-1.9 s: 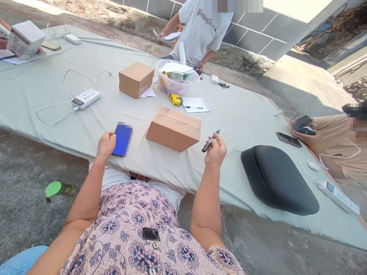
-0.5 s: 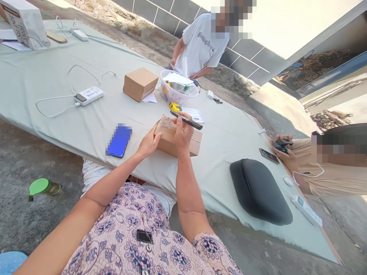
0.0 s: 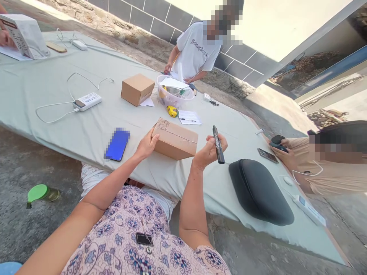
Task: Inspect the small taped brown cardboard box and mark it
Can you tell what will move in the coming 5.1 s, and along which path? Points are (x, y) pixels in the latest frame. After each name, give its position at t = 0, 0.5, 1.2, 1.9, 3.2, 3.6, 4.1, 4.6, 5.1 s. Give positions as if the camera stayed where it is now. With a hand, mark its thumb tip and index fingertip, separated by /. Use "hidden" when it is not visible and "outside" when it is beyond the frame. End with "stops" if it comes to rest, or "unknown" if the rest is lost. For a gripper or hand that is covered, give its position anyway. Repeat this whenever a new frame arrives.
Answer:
small taped brown cardboard box: (175, 139) (176, 140) (180, 143) (178, 148) (184, 147) (184, 144) (186, 143) (191, 143) (191, 143)
smartphone with blue screen: (117, 144) (117, 144) (117, 144) (120, 144) (159, 152) (161, 148) (161, 150) (163, 152) (163, 137)
black marker pen: (218, 144) (188, 164) (191, 162) (195, 160) stops
left hand: (158, 134)/(157, 127) (158, 136)/(155, 129) (150, 140)/(148, 132) (117, 137)/(113, 140) (150, 144)/(153, 142) (152, 142)/(154, 139) (153, 142)/(154, 140) (155, 144)/(156, 141) (154, 130)/(156, 128)
right hand: (212, 140)/(214, 134) (191, 163)/(187, 155) (190, 152)/(198, 146) (189, 156)/(197, 150) (190, 155)/(200, 150) (191, 154)/(197, 147) unknown

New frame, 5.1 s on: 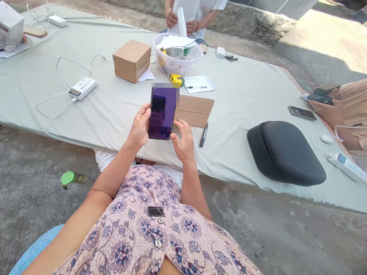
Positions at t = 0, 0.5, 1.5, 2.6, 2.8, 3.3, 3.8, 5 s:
small taped brown cardboard box: (189, 112) (189, 112) (189, 112) (192, 105) (188, 111) (184, 109) (177, 108) (172, 104)
smartphone with blue screen: (162, 112) (167, 115) (116, 124) stops
left hand: (152, 106)/(154, 103) (158, 109)/(158, 106) (105, 112)/(111, 120) (169, 117)/(161, 97) (166, 120)/(158, 99) (166, 126)/(151, 99) (158, 127)/(149, 107) (167, 113)/(148, 98)
right hand: (171, 133)/(172, 122) (160, 138)/(168, 124) (167, 131)/(171, 120) (201, 127)/(215, 118) (186, 128)/(211, 117) (186, 127)/(204, 116) (182, 131)/(193, 124) (178, 118)/(199, 108)

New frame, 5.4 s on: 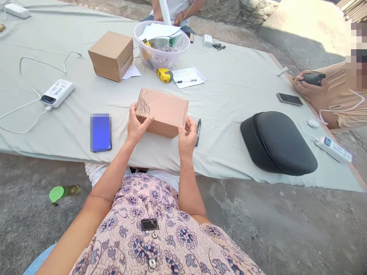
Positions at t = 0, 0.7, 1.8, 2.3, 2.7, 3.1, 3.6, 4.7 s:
small taped brown cardboard box: (162, 112) (163, 111) (161, 110) (162, 110) (172, 116) (175, 117) (175, 116) (172, 104)
left hand: (153, 117)/(135, 102) (159, 130)/(155, 114) unknown
right hand: (180, 125)/(186, 117) (164, 131)/(174, 122) (170, 135)/(171, 135) (172, 136)/(172, 137) (185, 136)/(194, 129) (174, 135)/(195, 128) (188, 134)/(194, 126) (178, 130)/(177, 125)

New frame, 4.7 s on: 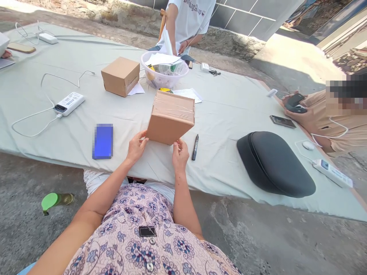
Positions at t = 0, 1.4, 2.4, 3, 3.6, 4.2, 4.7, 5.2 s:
small taped brown cardboard box: (171, 118) (163, 131) (161, 132) (157, 129) (155, 130) (152, 118) (166, 126) (166, 127)
left hand: (147, 138)/(148, 131) (157, 144)/(147, 131) (157, 157)/(146, 130) (135, 137)/(140, 126) (135, 129)/(131, 123) (142, 135)/(131, 118) (154, 148)/(153, 133) (156, 146)/(151, 130)
right hand: (176, 143)/(176, 138) (174, 146)/(175, 142) (164, 147)/(168, 141) (178, 143)/(178, 146) (168, 148)/(174, 155) (161, 152)/(161, 155) (192, 141)/(191, 134) (192, 134)/(187, 135)

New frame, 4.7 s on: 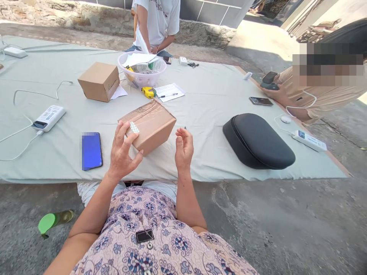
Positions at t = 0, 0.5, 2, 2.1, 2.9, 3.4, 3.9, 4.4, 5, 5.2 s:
small taped brown cardboard box: (149, 127) (149, 127) (141, 131) (144, 133) (145, 142) (144, 133) (142, 130) (143, 132) (142, 138) (138, 139)
left hand: (142, 149)/(138, 136) (143, 147)/(136, 133) (124, 147)/(119, 127) (127, 148)/(118, 127) (126, 144)/(122, 135) (124, 139)/(125, 138) (149, 153)/(130, 134) (145, 157)/(134, 138) (132, 152)/(123, 130) (122, 145)/(120, 128)
right hand: (177, 136)/(176, 130) (175, 130)/(172, 131) (154, 152)/(158, 133) (157, 154)/(163, 129) (165, 151)/(165, 133) (153, 148)/(154, 145) (145, 152)/(144, 146) (156, 141)/(168, 129) (166, 140)/(169, 140) (162, 147)/(164, 145)

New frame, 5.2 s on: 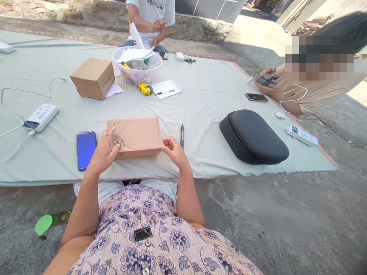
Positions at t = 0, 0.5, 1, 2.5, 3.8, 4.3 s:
small taped brown cardboard box: (135, 137) (146, 139) (142, 145) (138, 132) (134, 127) (132, 130)
left hand: (119, 145)/(116, 127) (122, 149)/(122, 128) (129, 143)/(111, 131) (118, 140)/(111, 127) (111, 137)/(113, 126) (104, 135)/(115, 131)
right hand: (159, 145)/(162, 143) (171, 136)/(173, 125) (159, 141)/(171, 135) (158, 145)/(165, 130) (159, 143)/(159, 139) (139, 156)/(149, 133)

